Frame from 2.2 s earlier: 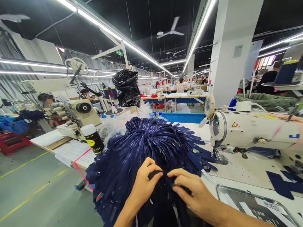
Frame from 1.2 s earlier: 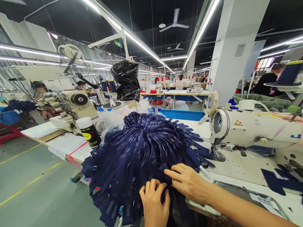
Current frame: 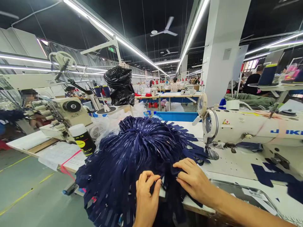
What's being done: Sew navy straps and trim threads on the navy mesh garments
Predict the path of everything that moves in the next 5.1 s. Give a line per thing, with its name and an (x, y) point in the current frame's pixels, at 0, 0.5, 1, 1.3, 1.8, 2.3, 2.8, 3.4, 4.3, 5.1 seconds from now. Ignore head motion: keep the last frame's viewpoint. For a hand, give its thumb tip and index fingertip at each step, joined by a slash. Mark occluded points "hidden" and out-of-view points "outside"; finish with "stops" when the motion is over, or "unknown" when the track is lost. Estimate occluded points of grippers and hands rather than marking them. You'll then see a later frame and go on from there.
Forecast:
bundle of navy mesh garments: (140, 158) (141, 159) (139, 159) (140, 159) (140, 160) (140, 162) (139, 163) (141, 163) (141, 162) (145, 163)
small metal thread snips: hidden (163, 186) (164, 188) (168, 183) (172, 185) (164, 199) (162, 221) (168, 208) (170, 214) (169, 209)
left hand: (159, 181)/(162, 180) (156, 204)/(156, 195) (162, 201)/(164, 207) (159, 203)/(160, 213) (160, 203)/(161, 212) (158, 217)/(160, 214) (160, 217)/(165, 217) outside (158, 225)/(163, 224) unknown
right hand: (179, 177)/(180, 184) (165, 185)/(168, 194) (166, 188)/(167, 197) (170, 183)/(172, 192) (169, 185)/(172, 196) (166, 199)/(174, 210) (167, 216)/outside (169, 208)/(172, 220) (173, 214)/outside unknown

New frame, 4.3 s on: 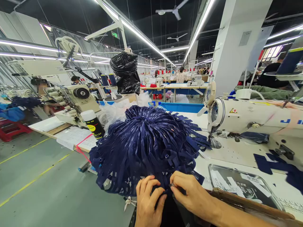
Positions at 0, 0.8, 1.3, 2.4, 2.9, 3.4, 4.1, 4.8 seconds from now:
small metal thread snips: (171, 185) (170, 182) (170, 181) (164, 180) (172, 179) (171, 177) (171, 176) (174, 177)

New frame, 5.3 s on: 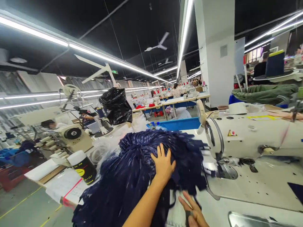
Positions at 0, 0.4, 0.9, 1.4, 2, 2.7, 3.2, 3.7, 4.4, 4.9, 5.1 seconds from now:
bundle of navy mesh garments: (142, 167) (149, 162) (145, 169) (134, 178) (132, 181) (143, 172) (142, 172) (139, 175) stops
small metal thread snips: outside outside (194, 217) (190, 212) (189, 220) (185, 206) (188, 202) (175, 222) outside (180, 218) (184, 210)
left hand: (173, 161)/(171, 150) (181, 146)/(177, 139) (165, 224)/(168, 217) (164, 221)/outside (162, 221)/outside (173, 219)/outside (165, 215)/outside outside/(170, 223) outside outside outside

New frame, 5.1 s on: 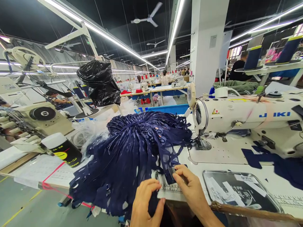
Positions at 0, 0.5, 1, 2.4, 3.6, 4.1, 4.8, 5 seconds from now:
bundle of navy mesh garments: (133, 151) (137, 143) (136, 142) (136, 145) (136, 147) (137, 152) stops
small metal thread snips: (172, 173) (184, 159) (193, 153) (194, 159) (198, 161) (189, 204) (152, 195) (153, 193)
left hand: (160, 198)/(162, 187) (183, 172)/(185, 173) (177, 163)/(178, 167) (187, 192)/(186, 182) (181, 181)/(182, 180) outside (144, 210)/(143, 218) (146, 206)/(145, 216)
right hand: (174, 174)/(176, 182) (184, 159)/(188, 166) (192, 152)/(197, 158) (192, 156)/(199, 163) (198, 159)/(203, 167) (192, 206)/(192, 217) (158, 197)/(158, 208) (159, 196)/(156, 205)

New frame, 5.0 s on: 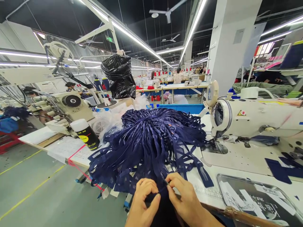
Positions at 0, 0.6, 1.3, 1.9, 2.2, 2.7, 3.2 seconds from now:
small metal thread snips: (166, 183) (165, 189) (178, 183) (179, 186) (177, 184) (181, 181) (180, 187)
left hand: (158, 194)/(157, 202) (165, 186)/(163, 195) (162, 191)/(166, 195) (165, 190)/(169, 184) (168, 191)/(172, 195) (168, 190)/(174, 195) (171, 189)/(174, 185)
right hand: (172, 187)/(169, 194) (169, 186)/(174, 195) (183, 185)/(179, 189) (181, 185)/(184, 197) (183, 187)/(178, 191) (186, 183)/(181, 187) (182, 187)/(188, 199)

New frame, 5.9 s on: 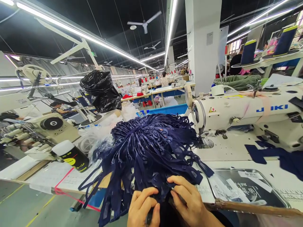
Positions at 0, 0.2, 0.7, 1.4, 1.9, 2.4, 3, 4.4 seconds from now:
small metal thread snips: (172, 190) (170, 186) (169, 194) (166, 202) (162, 206) (165, 196) (158, 199) (154, 196)
right hand: (175, 191)/(171, 195) (175, 188)/(170, 191) (172, 196)/(172, 206) (171, 201)/(168, 208) (164, 208)/(167, 221) (169, 194)/(166, 201) (160, 202)/(159, 212) (160, 195)/(157, 202)

